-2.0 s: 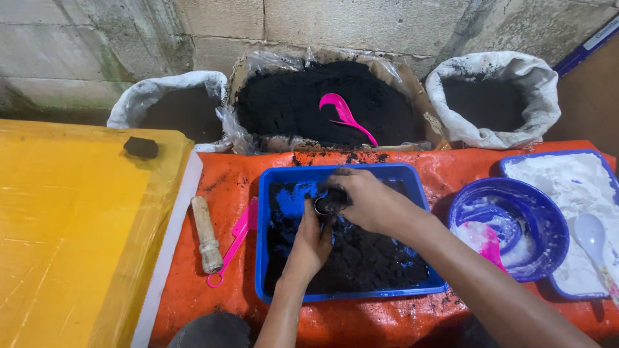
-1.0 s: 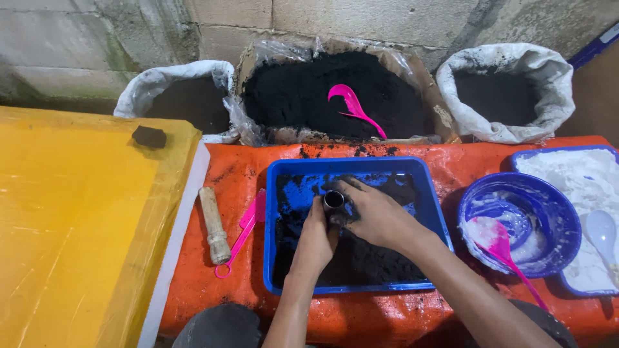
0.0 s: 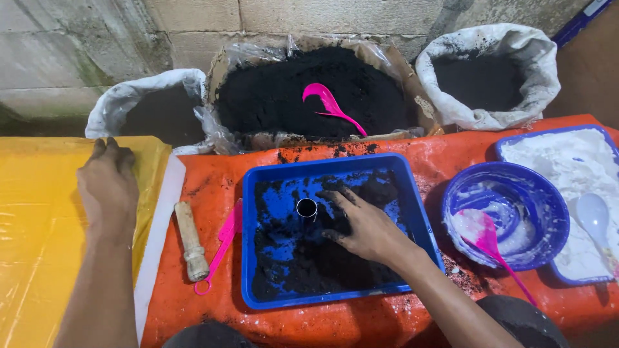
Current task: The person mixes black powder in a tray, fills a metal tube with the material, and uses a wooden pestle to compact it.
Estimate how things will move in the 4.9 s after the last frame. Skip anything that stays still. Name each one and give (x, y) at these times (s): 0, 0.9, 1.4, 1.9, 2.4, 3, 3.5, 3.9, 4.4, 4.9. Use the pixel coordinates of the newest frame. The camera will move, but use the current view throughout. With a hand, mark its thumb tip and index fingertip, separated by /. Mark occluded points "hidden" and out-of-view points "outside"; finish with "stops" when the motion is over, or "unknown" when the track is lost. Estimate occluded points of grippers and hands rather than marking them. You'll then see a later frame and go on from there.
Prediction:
left hand: (127, 157)/(126, 150) (124, 162)/(78, 139) (121, 161)/(115, 153) (125, 158)/(114, 151) (127, 157)/(115, 153) (134, 160)/(90, 150) (138, 162)/(74, 144) (205, 221)/(214, 206) (276, 208)/(271, 230) (278, 213)/(270, 204)
right hand: (325, 235)/(319, 193) (328, 238)/(325, 198) (330, 234)/(326, 196) (333, 233)/(327, 197) (334, 232)/(329, 196) (335, 232)/(330, 197) (338, 229)/(334, 195) (373, 212)/(359, 184) (356, 249)/(339, 241) (334, 206)/(336, 204)

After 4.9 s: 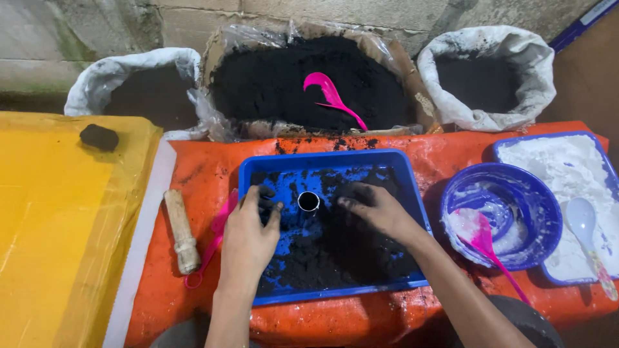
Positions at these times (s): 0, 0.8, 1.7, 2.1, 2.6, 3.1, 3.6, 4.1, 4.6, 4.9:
wooden pestle: (181, 231) (181, 231) (181, 231) (181, 231) (181, 231) (181, 231) (171, 226) (349, 155) (326, 182) (324, 186)
left hand: (280, 206)/(271, 196) (311, 233)/(297, 188) (310, 226)/(303, 201) (308, 226)/(305, 201) (306, 228)/(303, 202) (311, 226)/(306, 204) (310, 228)/(307, 208) (308, 228)/(303, 203) stops
right hand: (339, 200)/(339, 198) (337, 196)/(334, 179) (314, 210)/(299, 193) (332, 231)/(322, 210) (324, 210)/(314, 179) (256, 246)/(234, 224) (175, 254)/(153, 256) (388, 93)/(410, 90) (286, 183)/(295, 172) (283, 181)/(292, 178)

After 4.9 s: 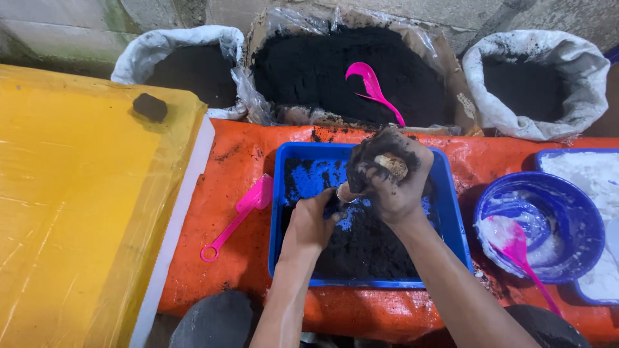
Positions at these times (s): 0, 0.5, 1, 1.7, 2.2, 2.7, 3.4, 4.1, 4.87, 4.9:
metal tube: (340, 195) (340, 198) hidden hidden (363, 169) (322, 184) (329, 203) (343, 206) (332, 195) (337, 198)
wooden pestle: (377, 174) (375, 174) (357, 175) (354, 180) (420, 162) (367, 232) (352, 259) (360, 263) stops
left hand: (342, 217)/(338, 192) (343, 216)/(339, 194) (341, 216)/(339, 196) (342, 217)/(338, 199) (326, 174)/(323, 167) (301, 174)/(285, 158) (310, 172)/(313, 162) (326, 166)/(335, 165) (314, 170)/(313, 161) (321, 172)/(320, 162)
right hand: (348, 163)/(351, 162) (336, 169)/(342, 168) (345, 166)/(339, 177) (330, 177)/(337, 185) (469, 132)/(433, 146) (367, 247)/(384, 217) (349, 275)/(348, 260) (356, 278)/(355, 269) (358, 285)/(356, 273) (360, 284)/(358, 270)

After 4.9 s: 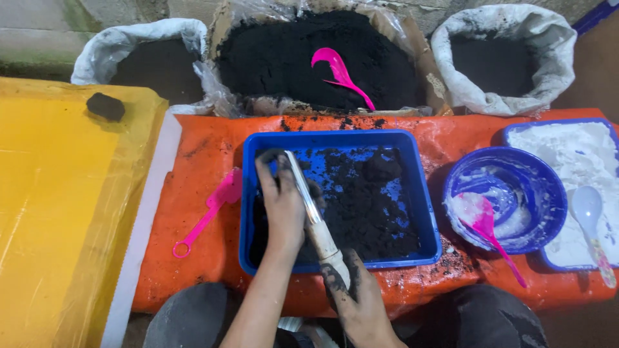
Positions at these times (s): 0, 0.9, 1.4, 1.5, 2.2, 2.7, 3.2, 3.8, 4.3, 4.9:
metal tube: (301, 187) (369, 247) (323, 183) (342, 192) hidden hidden hidden hidden hidden (351, 216)
wooden pestle: (328, 251) (358, 234) (375, 224) (397, 215) (357, 206) (338, 222) (343, 215) (350, 206) (375, 205) (397, 205)
left hand: (282, 162)/(283, 152) (415, 266)/(391, 261) (315, 171)/(310, 153) (329, 183)/(325, 169) (341, 242)/(339, 222) (335, 238)/(338, 230) (349, 241)/(347, 237) (366, 235)/(361, 234) (364, 227)/(355, 231) (366, 238)/(337, 192)
right hand: (327, 269)/(328, 255) (373, 265)/(359, 278) (373, 237)/(380, 217) (394, 228)/(404, 207) (319, 204)/(331, 200) (325, 198)/(330, 218) (316, 206)/(321, 225) (322, 195)/(324, 193) (335, 201)/(328, 206) (417, 175)/(426, 164)

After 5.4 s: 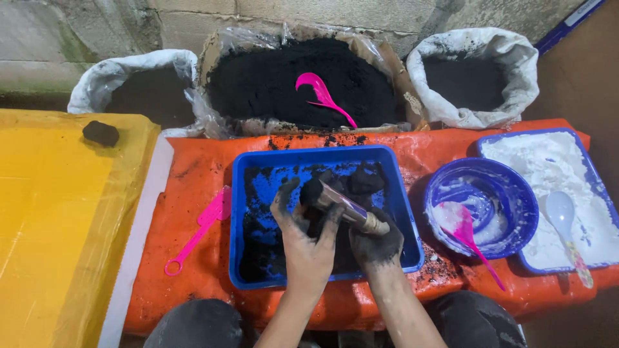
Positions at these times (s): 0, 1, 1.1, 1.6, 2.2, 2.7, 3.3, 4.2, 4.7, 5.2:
metal tube: (339, 203) (350, 241) (351, 244) (340, 230) (339, 232) (313, 199) (283, 208) (293, 204) stops
wooden pestle: (373, 225) (310, 290) (307, 290) (301, 284) (300, 285) (312, 261) (313, 253) stops
left hand: (339, 209)/(298, 182) (359, 224)/(361, 234) (362, 233)/(361, 236) (346, 224)/(348, 230) (344, 228)/(347, 233) (314, 198)/(321, 202) (264, 181)/(265, 172) (277, 176)/(278, 170) (270, 174)/(273, 167) (272, 175)/(267, 164)
right hand: (388, 202)/(381, 188) (365, 204)/(353, 186) (370, 203)/(342, 197) (372, 206)/(370, 195) (359, 204)/(360, 197) (353, 217)/(349, 208) (312, 260)/(306, 254) (312, 259)/(307, 251) stops

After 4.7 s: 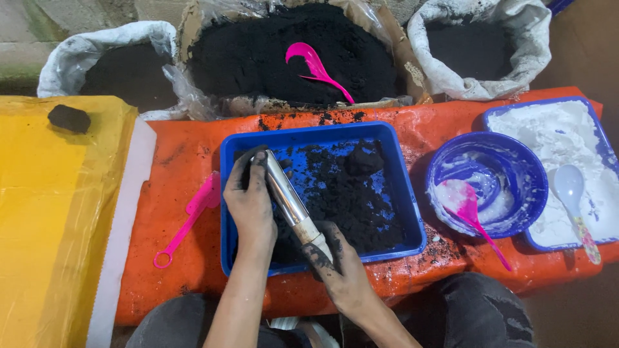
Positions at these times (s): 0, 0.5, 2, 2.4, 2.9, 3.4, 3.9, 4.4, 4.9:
metal tube: (283, 188) (284, 189) (292, 171) (270, 164) (275, 187) (293, 200) (280, 191) (267, 194) (273, 186)
wooden pestle: (312, 239) (311, 240) (308, 229) (306, 214) (307, 236) (321, 244) (319, 243) (384, 209) (338, 230)
left hand: (260, 157)/(264, 150) (263, 158)/(257, 147) (300, 183)/(306, 184) (276, 167)/(284, 169) (260, 168)/(275, 172) (281, 180)/(290, 184) (265, 170)/(275, 174) (252, 171)/(277, 169) (258, 164)/(269, 169)
right hand: (308, 249)/(304, 234) (307, 248)/(304, 234) (314, 239)/(306, 212) (322, 220)/(320, 202) (310, 251)/(310, 249) (323, 257)/(322, 250) (328, 264)/(325, 263) (399, 235)/(396, 238) (363, 261)/(362, 240)

